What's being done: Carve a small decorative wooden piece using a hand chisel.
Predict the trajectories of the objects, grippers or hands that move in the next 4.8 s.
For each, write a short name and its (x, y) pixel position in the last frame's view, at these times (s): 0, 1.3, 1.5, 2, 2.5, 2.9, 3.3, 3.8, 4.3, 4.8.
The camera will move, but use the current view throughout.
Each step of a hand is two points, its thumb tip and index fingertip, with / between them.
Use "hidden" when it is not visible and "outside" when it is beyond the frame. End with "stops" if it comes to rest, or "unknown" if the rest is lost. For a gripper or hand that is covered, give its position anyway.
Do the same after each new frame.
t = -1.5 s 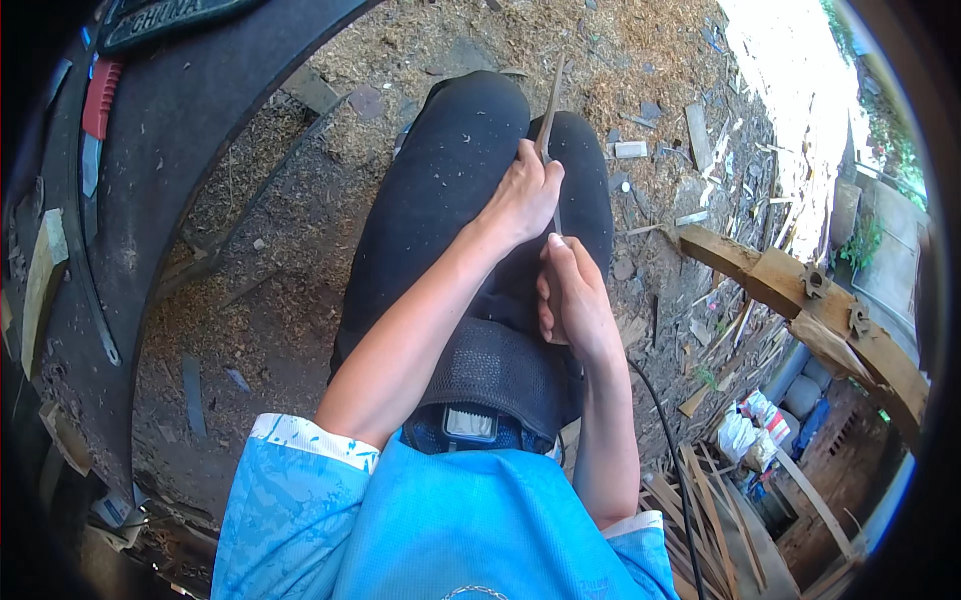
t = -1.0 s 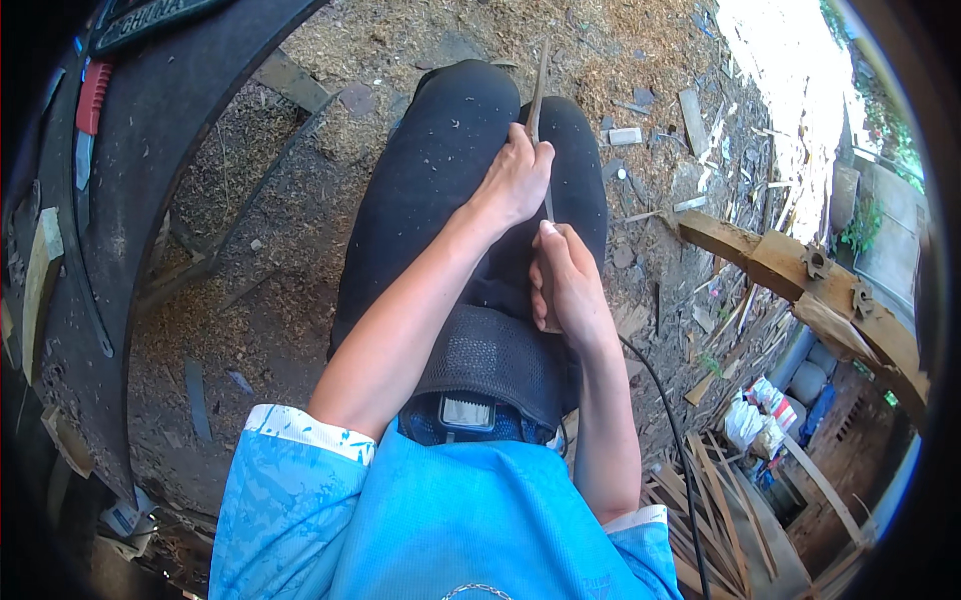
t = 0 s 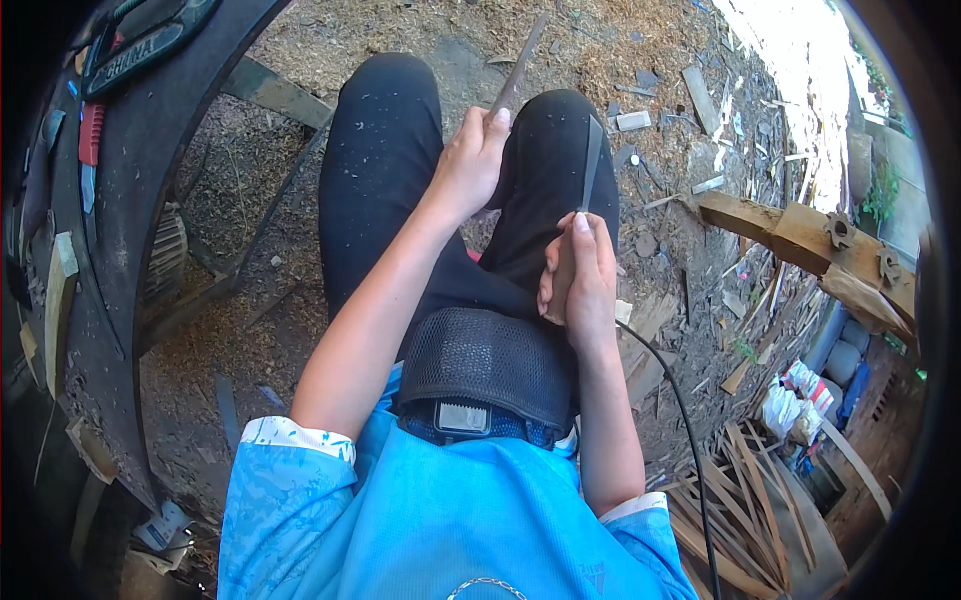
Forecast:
slender brown carved wooden piece: (510, 82) outside outside (640, 0) (646, 1) (645, 5) (639, 1) (643, 3) (646, 10) outside
hand chisel with wooden handle: (577, 232) (654, 40) (640, 48) (643, 61) (637, 59) (635, 64) (639, 61) (637, 61) (634, 68) (636, 59)
left hand: (506, 107)/(497, 124) outside (619, 1)/outside (654, 21)/(635, 5) (656, 17)/(641, 15) (659, 21)/(641, 24) (653, 20)/(634, 19) (655, 19)/(638, 24) (662, 27)/(642, 30) (649, 18)/(628, 16)
right hand: (589, 215)/(567, 226) (661, 26)/(641, 22) (651, 36)/(628, 42) (651, 44)/(638, 64) (647, 43)/(630, 64) (650, 47)/(631, 66) (649, 45)/(640, 68) (645, 45)/(631, 67) (648, 51)/(625, 69) (644, 43)/(635, 67)

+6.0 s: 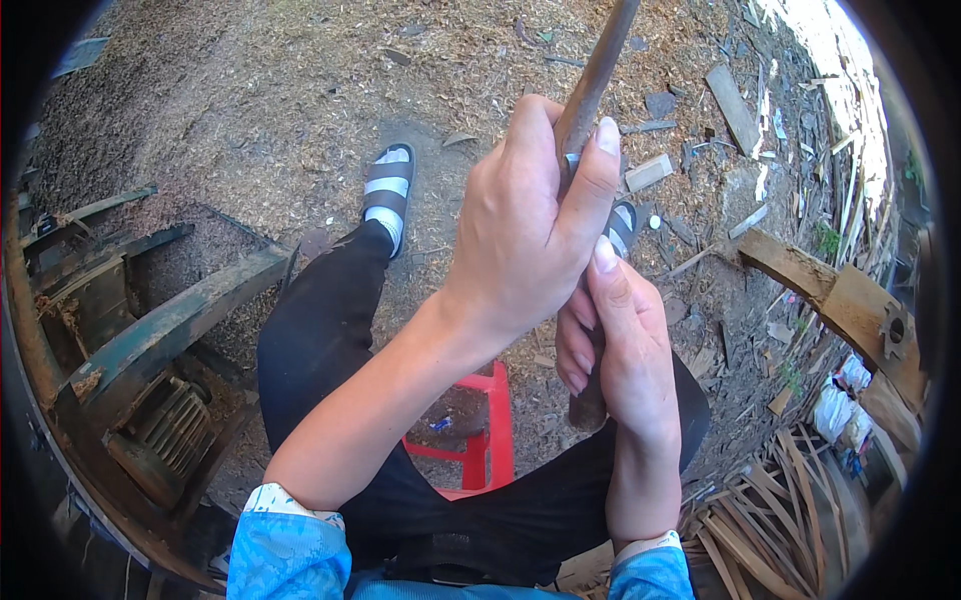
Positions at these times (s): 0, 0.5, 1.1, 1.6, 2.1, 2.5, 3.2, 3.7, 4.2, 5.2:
slender brown carved wooden piece: (587, 96) (605, 113) (601, 94) (612, 101) (634, 113) (612, 108) (612, 117) (604, 111) (607, 107) (622, 114)
left hand: (618, 137)/(586, 154) (650, 159)/(601, 180) (636, 163)/(591, 146) (638, 156)/(599, 156) (646, 168)/(601, 173) (630, 160)/(590, 135) (639, 168)/(596, 150) (633, 162)/(582, 148) (625, 156)/(588, 135) (656, 168)/(616, 177)
right hand: (607, 243)/(583, 320) (618, 240)/(566, 291) (628, 237)/(603, 311) (621, 246)/(570, 304) (622, 250)/(564, 289) (622, 236)/(592, 308) (624, 232)/(580, 303) (616, 247)/(585, 318) (622, 236)/(590, 312) (624, 239)/(577, 300)

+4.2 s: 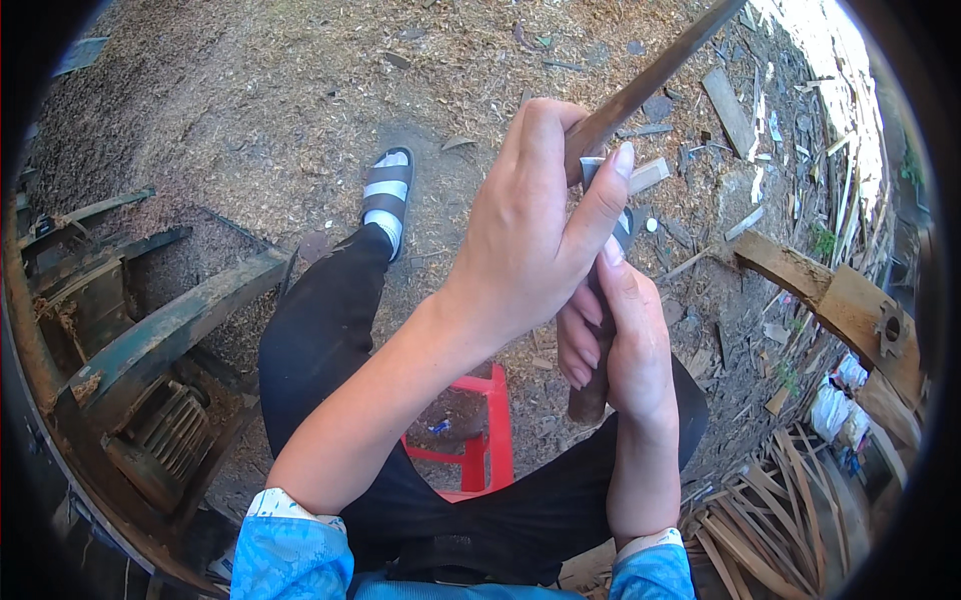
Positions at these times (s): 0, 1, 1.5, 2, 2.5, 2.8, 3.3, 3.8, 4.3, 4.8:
slender brown carved wooden piece: (611, 114) (626, 121) (604, 114) (633, 126) (609, 118) (606, 117) (615, 117) (643, 128) (570, 113) (557, 104)
hand chisel with wooden handle: (596, 289) (595, 303) (597, 295) (581, 321) (587, 301) (594, 305) (579, 322) (571, 345) (585, 293) (592, 279)
left hand: (629, 162)/(593, 141) (659, 174)/(619, 182) (623, 162)/(594, 169) (647, 175)/(603, 186) (643, 177)/(605, 182) (635, 170)/(606, 174) (647, 169)/(594, 183) (667, 184)/(616, 202) (642, 176)/(576, 170) (599, 167)/(566, 114)
right hand: (625, 240)/(594, 314) (628, 242)/(581, 302) (617, 246)/(601, 330) (614, 266)/(551, 313) (628, 250)/(567, 311) (615, 258)/(591, 331) (611, 262)/(551, 310) (624, 274)/(553, 306) (625, 250)/(567, 311) (607, 240)/(577, 242)

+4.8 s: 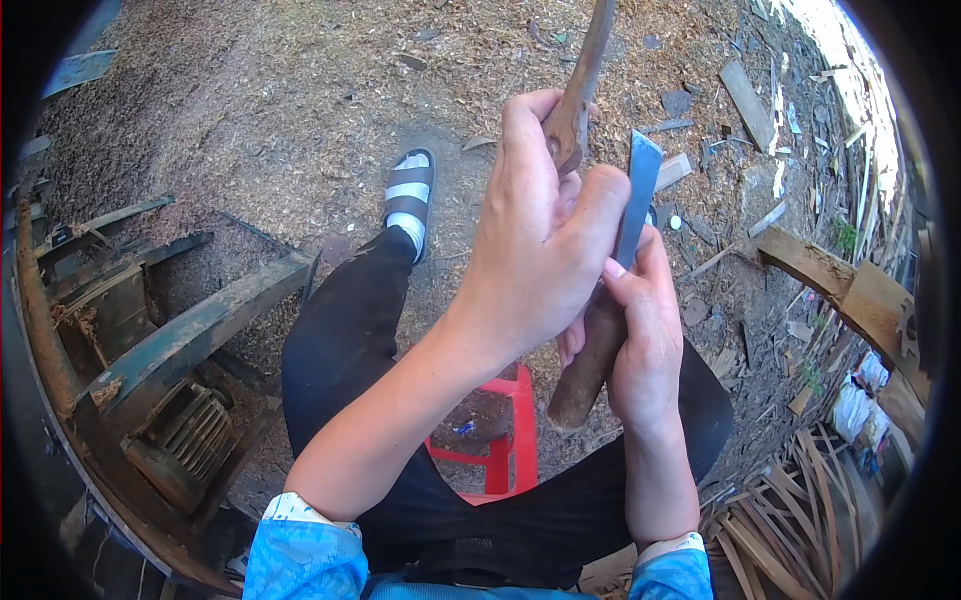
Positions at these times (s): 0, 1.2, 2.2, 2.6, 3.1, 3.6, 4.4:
slender brown carved wooden piece: (575, 102) (484, 55) (485, 56) (481, 55) (480, 59) (509, 42) (492, 41)
hand chisel with wooden handle: (616, 282) (614, 239) (588, 265) (574, 254) (577, 270) (588, 264) (585, 261)
left hand: (620, 167)/(585, 113) (569, 91)/(525, 71) (564, 102)/(520, 102) (560, 94)/(521, 106) (551, 96)/(516, 121) (546, 93)/(508, 77) (543, 84)/(495, 60)
right hand: (631, 242)/(600, 244) (649, 255)/(593, 231) (610, 306)/(562, 273) (597, 283)/(554, 263) (601, 306)/(553, 291) (621, 292)/(576, 285) (611, 291)/(568, 285)

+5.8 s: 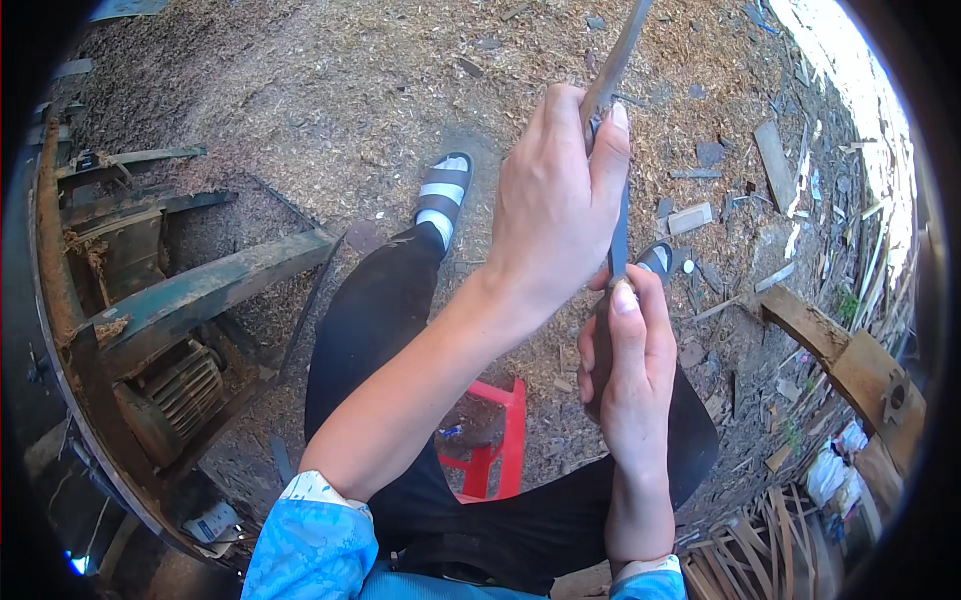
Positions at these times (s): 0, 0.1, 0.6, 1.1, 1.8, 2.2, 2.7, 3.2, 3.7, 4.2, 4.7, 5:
slender brown carved wooden piece: (604, 82) (610, 94) (598, 87) (607, 82) (583, 70) (589, 77) (595, 79) (587, 73) (587, 77) (615, 81) (575, 73) (585, 70)
left hand: (631, 116)/(599, 125) (639, 121)/(602, 134) (628, 117)/(592, 107) (650, 111)/(611, 115) (643, 108)/(592, 97) (627, 110)/(586, 100) (628, 102)/(595, 121) (629, 103)/(581, 98) (625, 104)/(585, 92) (651, 107)/(610, 123) (637, 99)/(594, 113) (632, 98)/(589, 97)
right hand: (627, 290)/(596, 283) (620, 291)/(598, 280) (656, 293)/(612, 291) (629, 297)/(601, 283) (642, 298)/(602, 287) (649, 301)/(609, 294) (626, 293)/(596, 287) (634, 294)/(607, 283) (635, 295)/(606, 287) (620, 293)/(599, 277) (626, 289)/(596, 272) (634, 297)/(602, 284)

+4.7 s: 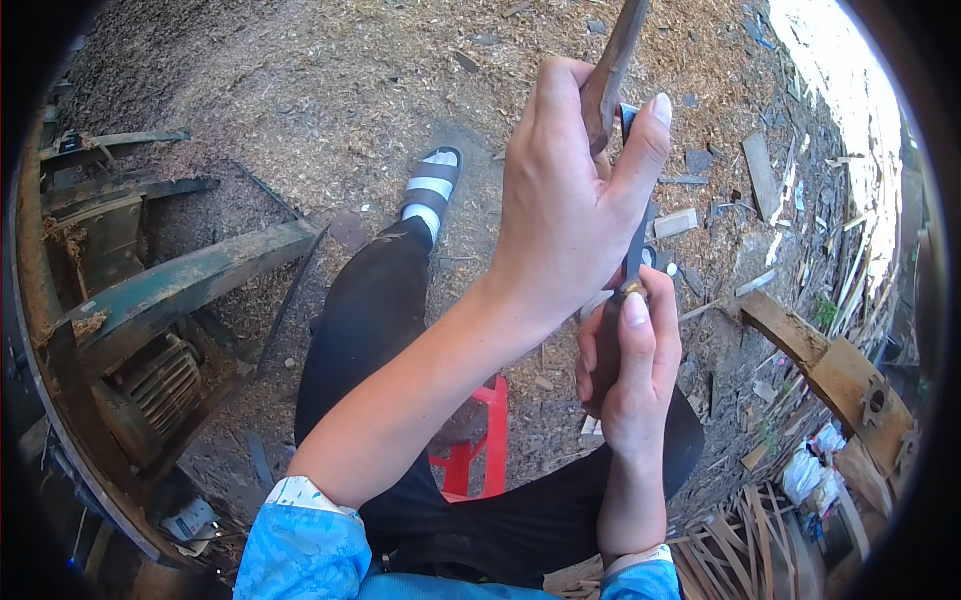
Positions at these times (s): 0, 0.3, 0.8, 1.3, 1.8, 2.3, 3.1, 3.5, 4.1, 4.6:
slender brown carved wooden piece: (607, 78) (618, 77) (652, 98) (610, 84) (666, 135) (630, 84) (629, 88) (646, 98) (619, 89) (635, 94)
hand chisel with wooden handle: (632, 267) (637, 273) (641, 272) (682, 263) (671, 289) (635, 274) (630, 283) (621, 285) (630, 275) (643, 285)
left hand: (666, 112)/(620, 120) (662, 110)/(617, 104) (688, 129)/(639, 159) (698, 151)/(624, 122) (727, 215)/(658, 147) (723, 190)/(657, 125) (658, 126)/(632, 142) (678, 129)/(630, 169) (688, 137)/(627, 151) (669, 141)/(633, 138)
right hand: (637, 294)/(605, 275) (645, 302)/(612, 288) (636, 296)/(622, 277) (688, 286)/(657, 268) (668, 286)/(662, 262) (662, 300)/(614, 287) (641, 315)/(605, 314) (619, 313)/(599, 295) (643, 304)/(604, 300) (656, 312)/(620, 310)

